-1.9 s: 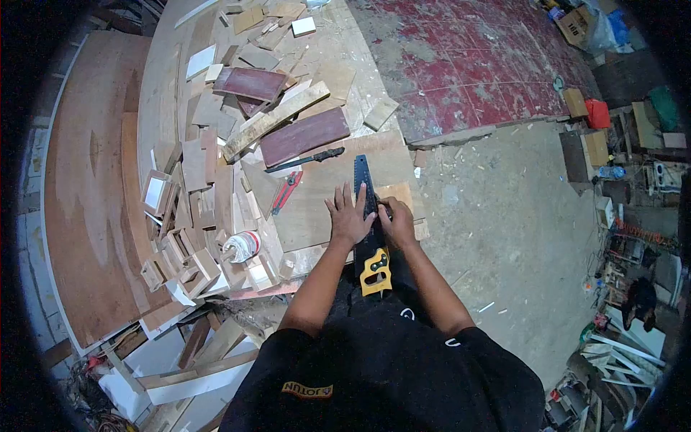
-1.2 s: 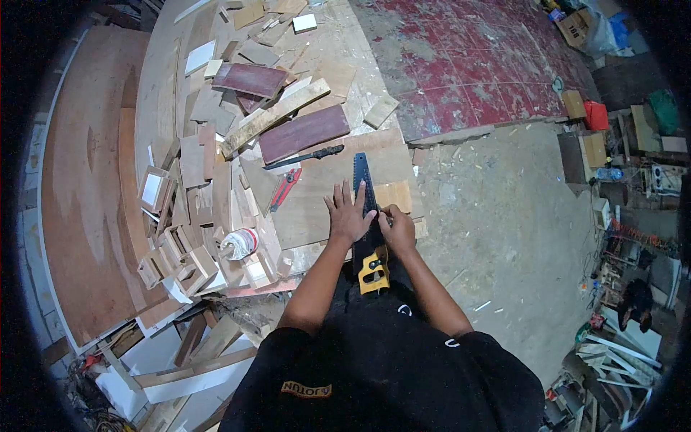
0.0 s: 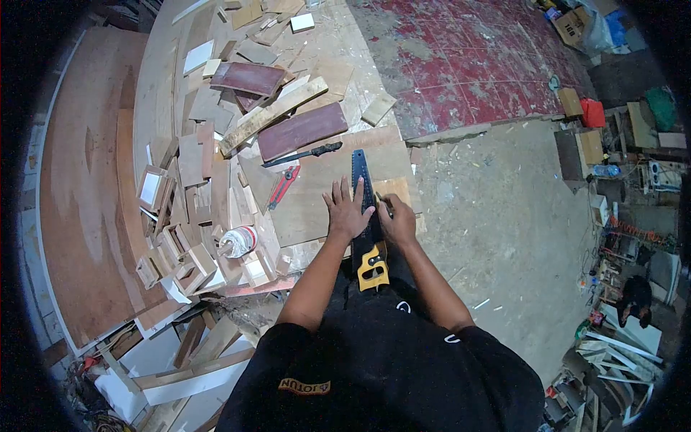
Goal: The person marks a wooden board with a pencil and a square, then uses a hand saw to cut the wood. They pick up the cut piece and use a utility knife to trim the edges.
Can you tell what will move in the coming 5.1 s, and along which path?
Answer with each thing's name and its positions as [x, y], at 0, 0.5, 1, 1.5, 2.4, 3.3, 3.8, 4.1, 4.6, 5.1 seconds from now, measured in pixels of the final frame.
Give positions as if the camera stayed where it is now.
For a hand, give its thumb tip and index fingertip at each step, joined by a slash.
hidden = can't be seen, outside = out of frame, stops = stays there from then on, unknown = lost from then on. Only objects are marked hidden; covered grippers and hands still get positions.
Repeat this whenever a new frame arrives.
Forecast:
hand saw with yellow handle: [366, 227] [366, 227] [367, 225] [366, 226] [367, 225] [467, 214] [468, 204] [476, 212] [462, 203] [452, 205]
small light wooden board: [391, 189] [391, 189] [391, 189] [391, 189] [391, 189] [384, 196] [407, 185] [406, 184] [416, 187] [418, 193]
dark pencil: [379, 198] [378, 201] hidden hidden [326, 161] stops
left hand: [371, 208]/[359, 178] [370, 209]/[359, 179] [371, 207]/[358, 178] [372, 208]/[358, 178] [373, 209]/[359, 178] [363, 220]/[362, 182] [385, 203]/[392, 171] [388, 205]/[392, 170] [402, 213]/[399, 177] [404, 213]/[408, 183]
right hand: [382, 204]/[386, 199] [379, 204]/[382, 202] [395, 258]/[398, 256] [394, 215]/[399, 202] [390, 256]/[402, 242] [452, 250]/[454, 243] [464, 239]/[463, 236] [479, 229]/[479, 227] [457, 204]/[456, 206] [440, 196]/[437, 193]

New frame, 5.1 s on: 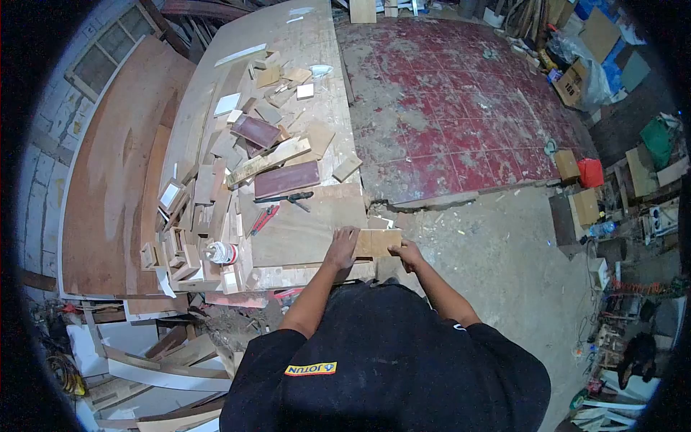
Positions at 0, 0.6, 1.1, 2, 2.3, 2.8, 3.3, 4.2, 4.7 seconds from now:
hand saw with yellow handle: [402, 255] [399, 256] [396, 258] [431, 271] [425, 272] [405, 256] [390, 254] [394, 248] [396, 248]
small light wooden board: [376, 243] [372, 241] [365, 239] [416, 246] [406, 248] [389, 233] [379, 230] stops
left hand: [354, 255]/[358, 229] [352, 259]/[348, 228] [336, 261]/[332, 231] [357, 261]/[372, 236] [354, 265]/[370, 242] [351, 264]/[372, 241] [357, 262]/[373, 244] [356, 261]/[369, 239] [361, 234]/[354, 206]
right hand: [389, 245]/[390, 243] [390, 243]/[396, 248] [393, 241]/[394, 241] [442, 254]/[442, 255] [434, 252]/[434, 256] [408, 235]/[406, 236] [391, 233]/[389, 231] [395, 227]/[396, 232] [394, 228]/[395, 232]

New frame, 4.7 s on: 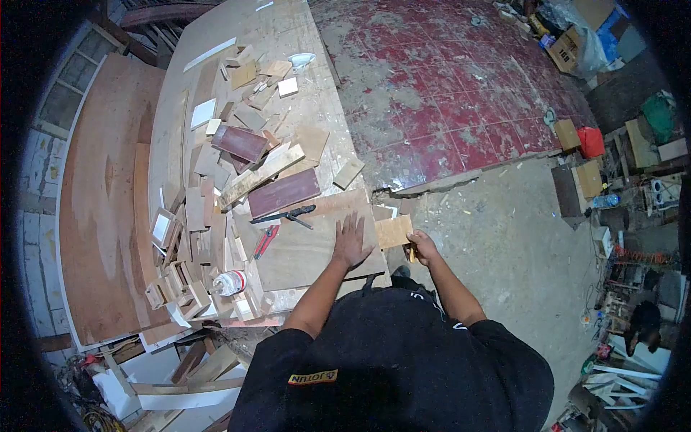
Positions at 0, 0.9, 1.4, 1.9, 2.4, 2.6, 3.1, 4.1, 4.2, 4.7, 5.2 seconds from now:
hand saw with yellow handle: [410, 254] [414, 249] [415, 244] [415, 237] [419, 232] [427, 256] [428, 244] [386, 265] [386, 266] [387, 268] [386, 255]
left hand: [373, 246]/[362, 217] [373, 228]/[364, 208] [371, 224]/[363, 205] [369, 222]/[362, 204] [367, 223]/[362, 204] [367, 223]/[363, 205] [368, 220]/[363, 203] [372, 217]/[362, 202] stops
right hand: [406, 233]/[407, 236] [406, 232]/[407, 235] [406, 234]/[408, 236] [406, 235]/[408, 237] [412, 238]/[414, 237] [437, 259]/[436, 261] [415, 258]/[419, 262] [389, 305]/[393, 309] [389, 307]/[395, 311] [389, 310]/[396, 313] [387, 298]/[395, 301]

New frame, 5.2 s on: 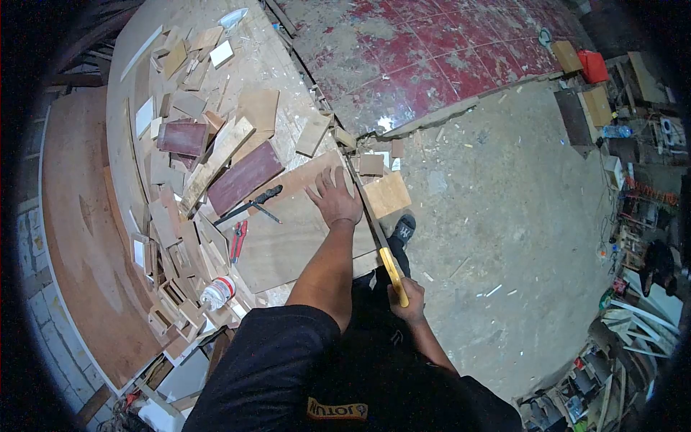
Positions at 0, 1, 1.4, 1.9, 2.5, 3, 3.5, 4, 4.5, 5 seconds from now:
hand saw with yellow handle: [378, 232] [376, 229] [381, 235] [381, 240] [385, 245] [382, 234] [383, 241] [374, 224] [374, 223] [378, 232]
right hand: [388, 286]/[397, 289] [387, 283]/[394, 283] [394, 290]/[402, 294] [396, 298]/[402, 301] [399, 297]/[407, 302] [398, 293]/[405, 296] [395, 298]/[402, 300] [388, 281]/[391, 279] [379, 278]/[388, 277] [391, 293]/[397, 293]

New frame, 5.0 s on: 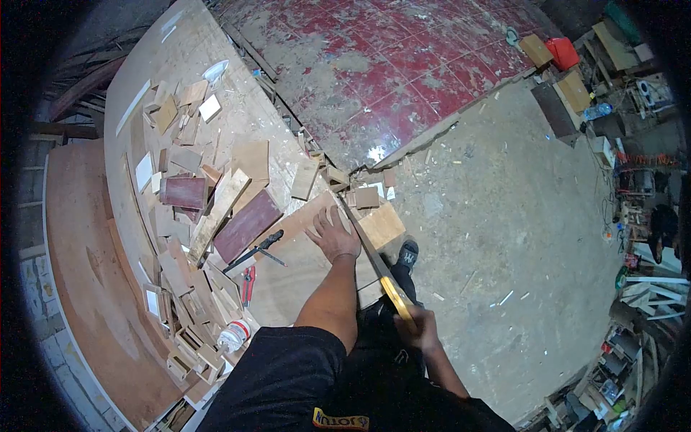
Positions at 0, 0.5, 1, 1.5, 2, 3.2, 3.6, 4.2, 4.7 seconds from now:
hand saw with yellow handle: [377, 262] [373, 256] [350, 223] [366, 248] [378, 267] [372, 255] [357, 230] [358, 232] [361, 239]
right hand: [397, 316]/[403, 316] [390, 307]/[396, 305] [362, 271]/[370, 272] [380, 294]/[386, 296] [397, 318]/[403, 318] [385, 302]/[392, 303] [369, 271]/[376, 274] [368, 274]/[374, 271] [375, 281]/[383, 273]

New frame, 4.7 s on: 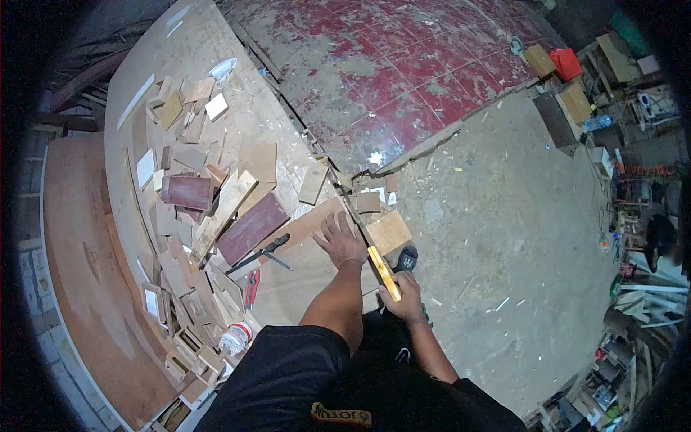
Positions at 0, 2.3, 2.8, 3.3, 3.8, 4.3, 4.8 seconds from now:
hand saw with yellow handle: [369, 245] [379, 260] [379, 260] [379, 260] [374, 254] [370, 245] [387, 275]
right hand: [382, 287]/[390, 280] [634, 376]/[635, 371] unknown

